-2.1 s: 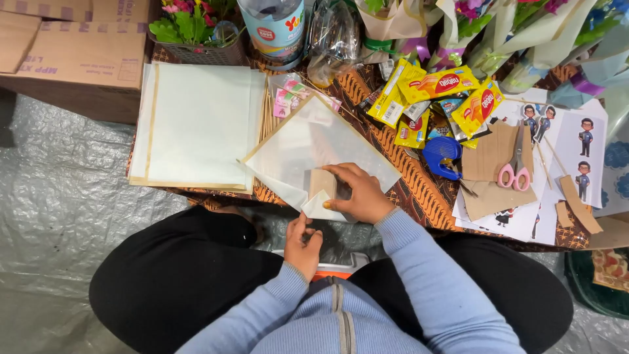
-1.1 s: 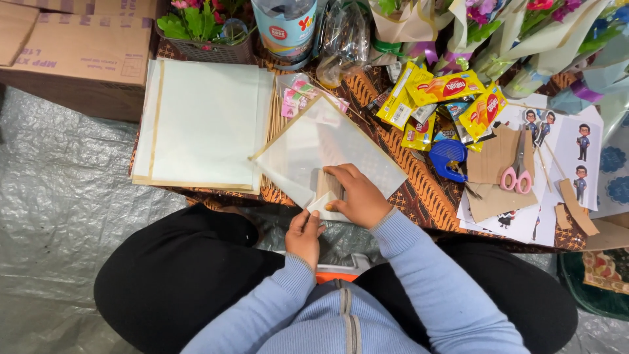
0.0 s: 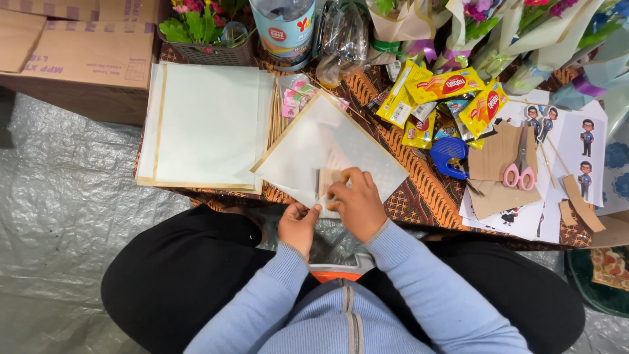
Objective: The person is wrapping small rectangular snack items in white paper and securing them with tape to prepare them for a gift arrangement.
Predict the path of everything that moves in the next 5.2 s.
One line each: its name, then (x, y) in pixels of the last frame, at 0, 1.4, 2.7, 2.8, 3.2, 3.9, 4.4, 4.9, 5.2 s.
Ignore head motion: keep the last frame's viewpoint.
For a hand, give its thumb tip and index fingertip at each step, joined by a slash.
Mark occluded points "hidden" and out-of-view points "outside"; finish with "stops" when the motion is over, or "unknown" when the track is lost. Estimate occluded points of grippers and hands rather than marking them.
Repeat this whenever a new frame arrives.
white wrapping sheet with gold border: (327, 153) (338, 151) (344, 148) (343, 150) (343, 152) (345, 152) (343, 154) (347, 155) (345, 150)
left hand: (318, 206)/(314, 209) (264, 186)/(283, 159) (303, 179)/(301, 177) (300, 174)/(294, 176) (293, 178)/(286, 170) (292, 153)/(272, 125) (313, 207)/(308, 198) (315, 201)/(314, 205) (316, 197)/(311, 204)
right hand: (327, 203)/(334, 197) (314, 204)/(320, 206) (317, 200)/(321, 204) (316, 201)/(321, 204) (314, 201)/(319, 203) (314, 200)/(321, 204) (318, 203)/(321, 206) (321, 209)/(324, 197) (330, 215)/(326, 197)

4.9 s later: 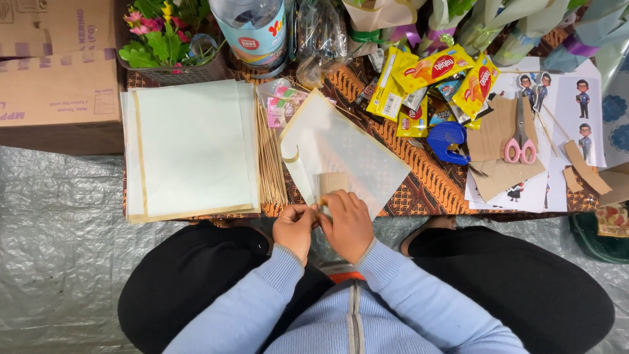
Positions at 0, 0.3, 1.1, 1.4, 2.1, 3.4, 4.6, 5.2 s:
left hand: (313, 205)/(313, 208) (313, 201)/(310, 209) (317, 199)/(311, 202) (323, 198)/(319, 200) (326, 203)/(327, 197) (325, 204)/(322, 188) (327, 203)/(327, 192) (326, 200)/(318, 192)
right hand: (320, 214)/(322, 202) (330, 218)/(323, 202) (324, 205)/(331, 171) (326, 202)/(337, 195) (328, 206)/(340, 192) (329, 191)/(333, 180) (334, 198)/(344, 194) (338, 213)/(340, 171)

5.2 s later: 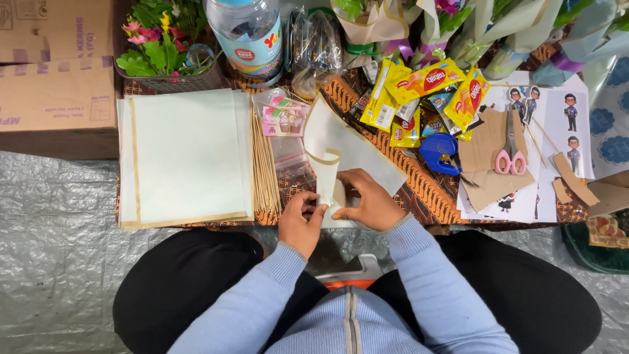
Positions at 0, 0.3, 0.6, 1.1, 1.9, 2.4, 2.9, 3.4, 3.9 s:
white wrapping sheet with gold border: (341, 157) (343, 157) (346, 156) (348, 155) (347, 161) (342, 157) (348, 159) (353, 165) (342, 158)
left hand: (323, 204)/(315, 196) (323, 205)/(317, 203) (337, 204)/(323, 200) (331, 190)/(321, 193) (325, 187)/(319, 198) (329, 183)/(319, 190) (305, 169)/(312, 155) (290, 170)/(292, 172) (291, 189)/(284, 182)
right hand: (334, 217)/(337, 175) (332, 217)/(340, 180) (331, 213)/(342, 179) (332, 213)/(338, 176) (328, 204)/(337, 178) (327, 201)/(336, 201) (329, 201)/(335, 200) (330, 199)/(337, 202) (328, 201)/(333, 198)

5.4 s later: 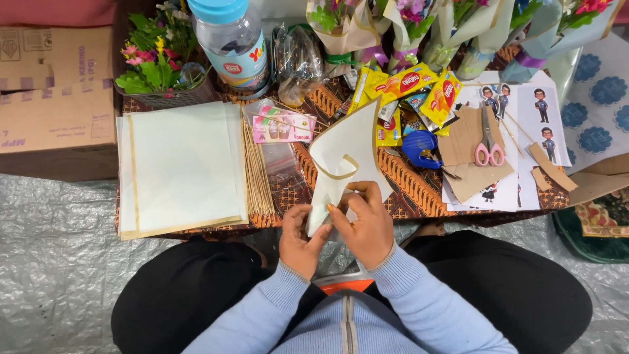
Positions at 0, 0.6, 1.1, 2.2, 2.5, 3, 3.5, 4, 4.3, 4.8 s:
white wrapping sheet with gold border: (344, 162) (325, 169) (334, 202) (335, 209) (341, 227) (328, 196) (299, 163) (293, 169) stops
small cardboard-wrapped block: hidden (326, 204) (330, 204) (330, 211) (337, 230) (317, 198) (309, 192) stops
left hand: (331, 227)/(311, 208) (327, 229)/(298, 209) (316, 218)/(305, 209) (314, 217)/(308, 204) (324, 230)/(321, 213) (301, 210)/(290, 189) (309, 212)/(286, 199) (288, 216)/(244, 207) (264, 240)/(256, 232) (302, 241)/(290, 226)
right hand: (332, 205)/(341, 212) (329, 217)/(334, 187) (330, 212)/(339, 188) (357, 197)/(363, 176) (365, 196)/(366, 191) (387, 192)/(406, 168) (319, 203)/(316, 175) (314, 205)/(312, 179) stops

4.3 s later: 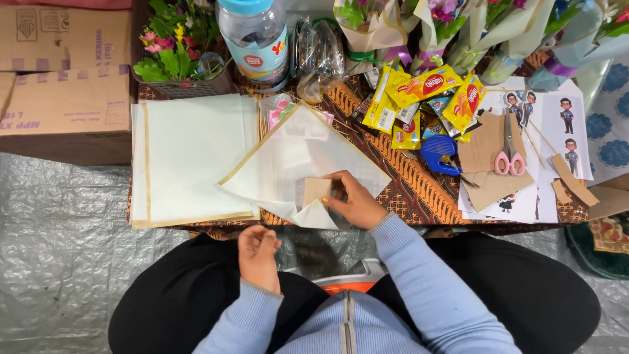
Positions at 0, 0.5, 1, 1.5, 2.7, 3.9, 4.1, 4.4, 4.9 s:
left hand: (271, 236)/(263, 228) (309, 239)/(297, 222) (302, 221)/(300, 217) (302, 220)/(292, 223) (306, 214)/(297, 214) (290, 217)/(281, 217) (291, 222)/(290, 220) (298, 232)/(292, 231) (297, 224)/(290, 224)
right hand: (327, 203)/(327, 180) (326, 200)/(324, 178) (325, 201)/(323, 179) (323, 200)/(322, 178) (322, 204)/(321, 180) (313, 219)/(321, 184) stops

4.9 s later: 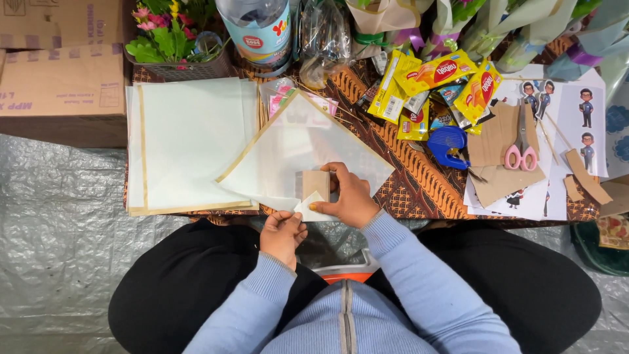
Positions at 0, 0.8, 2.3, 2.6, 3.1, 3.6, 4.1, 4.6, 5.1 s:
white wrapping sheet with gold border: (305, 155) (316, 152) (320, 151) (325, 152) (323, 151) (322, 150) (322, 145) (332, 149) (333, 142)
small cardboard-wrapped block: (316, 186) (316, 186) (317, 186) (316, 186) (319, 186) (320, 184) (321, 190) (316, 191) (326, 193)
left hand: (297, 214)/(290, 214) (300, 212)/(297, 213) (302, 186)/(293, 185) (298, 183)/(298, 186) (303, 190)/(307, 183) (305, 193)/(288, 183) (311, 198)/(285, 176) (321, 224)/(307, 189) (317, 202)/(305, 191)
right hand: (313, 208)/(323, 171) (314, 209)/(324, 172) (311, 208)/(324, 170) (312, 208)/(324, 170) (311, 207)/(325, 170) (311, 206)/(325, 164) (315, 213)/(326, 173) (318, 226)/(327, 189) (333, 198)/(337, 184)

